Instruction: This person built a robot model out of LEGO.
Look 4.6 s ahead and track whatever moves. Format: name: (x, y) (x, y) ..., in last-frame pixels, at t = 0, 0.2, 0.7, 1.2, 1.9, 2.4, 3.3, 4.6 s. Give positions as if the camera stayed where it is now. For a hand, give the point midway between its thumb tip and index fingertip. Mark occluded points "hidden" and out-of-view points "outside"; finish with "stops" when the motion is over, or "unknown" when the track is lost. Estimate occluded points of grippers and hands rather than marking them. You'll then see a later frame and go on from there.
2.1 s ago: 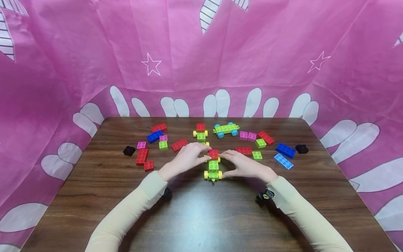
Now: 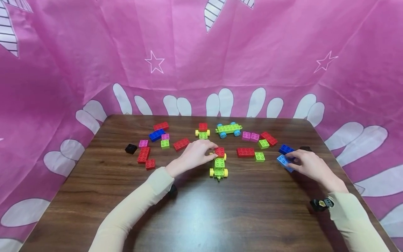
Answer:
green toy brick car with yellow wheels and red top: (219, 164) (220, 163) (220, 161) (221, 158) (221, 154) stops
light blue 2x4 plate: (286, 163) (286, 163) (285, 163) (286, 165) (281, 170) (273, 175) (247, 179) (221, 179)
left hand: (222, 154) (222, 153) (222, 150) (224, 148) (223, 143) (223, 142) (220, 142) (161, 145)
right hand: (293, 163) (294, 164) (294, 167) (297, 170) (292, 173) (284, 178) (258, 183) (231, 182)

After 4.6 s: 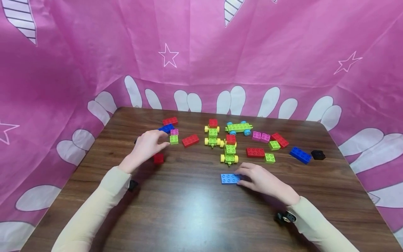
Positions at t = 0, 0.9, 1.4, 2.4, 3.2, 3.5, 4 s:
light blue 2x4 plate: (230, 178) (226, 178) (225, 178) (222, 176) stops
red 2x4 brick: (153, 149) (153, 149) (152, 148) (148, 142) (189, 151) (198, 158) (204, 165)
left hand: (171, 141) (155, 149) (154, 149) (153, 143) (195, 153) (205, 161) (209, 167)
right hand: (240, 182) (235, 181) (234, 181) (233, 180) (232, 179) stops

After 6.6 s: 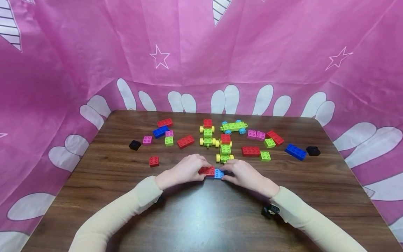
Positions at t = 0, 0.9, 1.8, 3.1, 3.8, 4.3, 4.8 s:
left hand: (213, 174) (214, 173) (214, 173) (203, 173) (203, 174) unknown
right hand: (224, 177) (225, 177) (224, 177) (226, 177) (253, 151) stops

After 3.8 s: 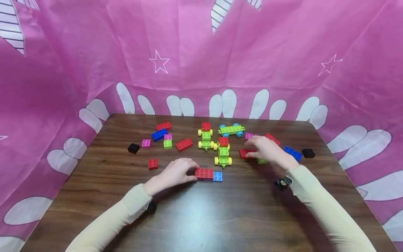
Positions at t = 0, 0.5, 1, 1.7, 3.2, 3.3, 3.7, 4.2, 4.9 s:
red 2x4 brick: (248, 153) (247, 153) (247, 153) (245, 157) (225, 172) stops
right hand: (250, 153) (251, 155) (250, 155) (248, 161) (227, 175) (226, 176) (225, 176) stops

